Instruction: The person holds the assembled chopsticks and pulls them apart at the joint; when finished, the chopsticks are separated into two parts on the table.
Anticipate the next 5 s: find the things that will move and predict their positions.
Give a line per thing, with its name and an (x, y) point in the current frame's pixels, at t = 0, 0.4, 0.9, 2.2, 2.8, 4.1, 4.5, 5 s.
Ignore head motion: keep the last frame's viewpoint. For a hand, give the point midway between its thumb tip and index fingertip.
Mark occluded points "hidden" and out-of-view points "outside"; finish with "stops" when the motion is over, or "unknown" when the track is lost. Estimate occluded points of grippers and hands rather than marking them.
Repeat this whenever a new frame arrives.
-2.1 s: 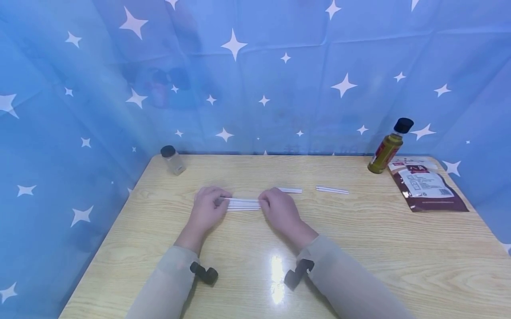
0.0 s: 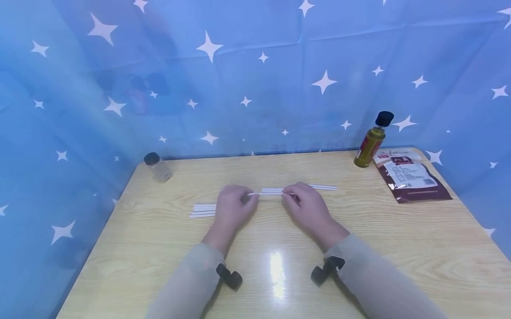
white chopstick handle half: (252, 194) (263, 194) (272, 196) (293, 203) (292, 203) (288, 203) (287, 202) (284, 195)
white chopstick tip half: (278, 194) (291, 195) (301, 197) (316, 203) (316, 203) (318, 202) (323, 198) (322, 195)
left hand: (261, 195) (272, 194) (283, 197) (305, 204) (304, 204) (300, 203) (299, 202) (292, 195)
right hand: (289, 194) (301, 196) (309, 198) (316, 205) (315, 206) (321, 204) (324, 199) (324, 194)

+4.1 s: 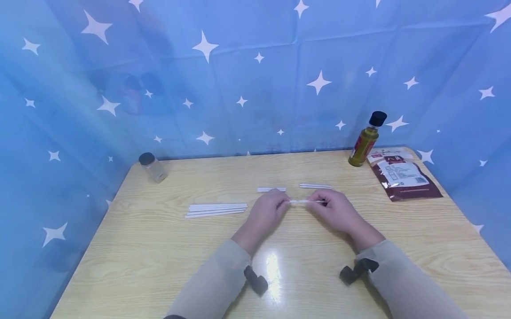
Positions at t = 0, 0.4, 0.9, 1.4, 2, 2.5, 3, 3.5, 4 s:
white chopstick handle half: (284, 202) (283, 201) (280, 194) (278, 194) (278, 193) (277, 192) (277, 192) (271, 193) (271, 193)
white chopstick tip half: (314, 201) (319, 197) (317, 194) (320, 192) (319, 193) (315, 190) stops
left hand: (296, 202) (295, 201) (288, 194) (284, 194) (284, 192) (283, 192) (284, 192) (270, 204) (227, 212)
right hand: (316, 203) (320, 198) (319, 193) (324, 190) (321, 193) (318, 190) (317, 188) (316, 188) (309, 192)

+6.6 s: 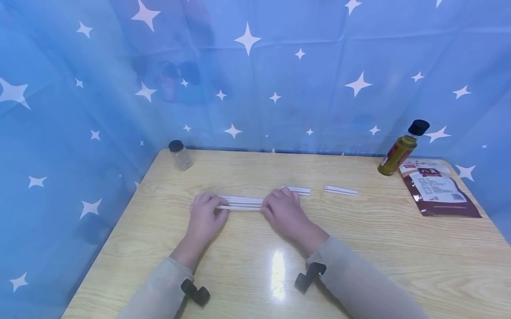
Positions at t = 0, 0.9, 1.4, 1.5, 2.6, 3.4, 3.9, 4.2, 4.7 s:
white chopstick handle half: (228, 208) (232, 208) (235, 207) (237, 207) (276, 198) (294, 195) (297, 195) (296, 196) (294, 191)
white chopstick tip half: (255, 209) (260, 210) (263, 209) (264, 209) (305, 202) (322, 198) (324, 198) (324, 198) (342, 192)
left hand: (235, 208) (243, 211) (247, 209) (249, 209) (287, 200) (302, 195) (305, 195) (304, 197) (299, 193)
right hand: (269, 208) (266, 211) (268, 212) (271, 211) (311, 204) (330, 200) (331, 199) (330, 200) (348, 195)

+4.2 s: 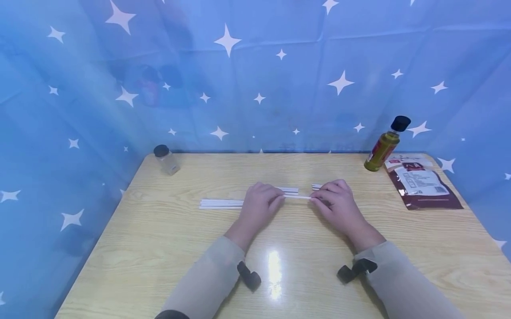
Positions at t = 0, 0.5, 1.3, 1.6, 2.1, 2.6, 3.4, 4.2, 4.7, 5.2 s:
white chopstick tip half: (310, 198) (328, 190) (325, 196) (325, 196) (327, 195) (328, 196) stops
left hand: (292, 196) (287, 193) (289, 196) (290, 196) (292, 195) (289, 197) (233, 201) stops
right hand: (318, 199) (335, 193) (332, 197) (331, 197) (332, 196) (332, 196) (331, 194) (302, 198) (274, 203) (254, 202)

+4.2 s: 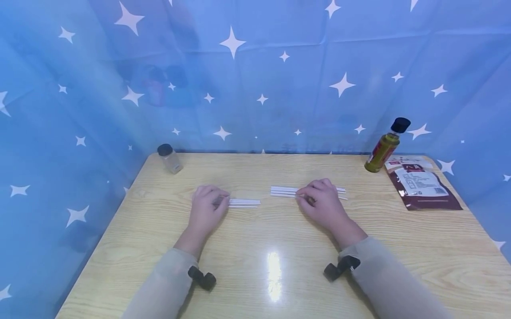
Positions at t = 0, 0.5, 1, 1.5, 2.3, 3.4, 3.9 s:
right hand: (303, 197) (276, 202) (256, 201) stops

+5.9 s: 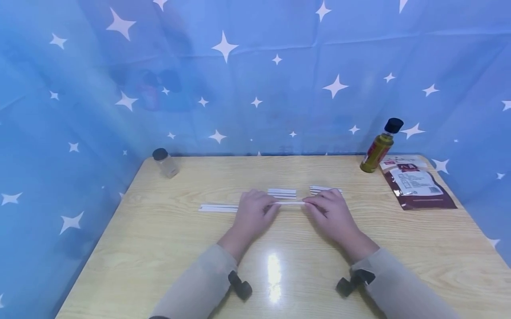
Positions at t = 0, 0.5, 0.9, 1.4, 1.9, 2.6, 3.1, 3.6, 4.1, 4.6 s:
white chopstick handle half: (276, 203) (285, 201) stops
white chopstick tip half: (302, 203) (311, 201) (316, 200) (318, 201) (317, 201) (318, 202) (319, 202) (319, 202) (320, 203) (332, 199)
left hand: (287, 204) (295, 202) (300, 199) (300, 200) (299, 202) (300, 203) (301, 204) (301, 206) (301, 206) (296, 204)
right hand: (312, 204) (322, 203) (326, 201) (324, 201) (324, 202) (325, 202) (326, 203) (326, 203) (326, 204) (336, 199)

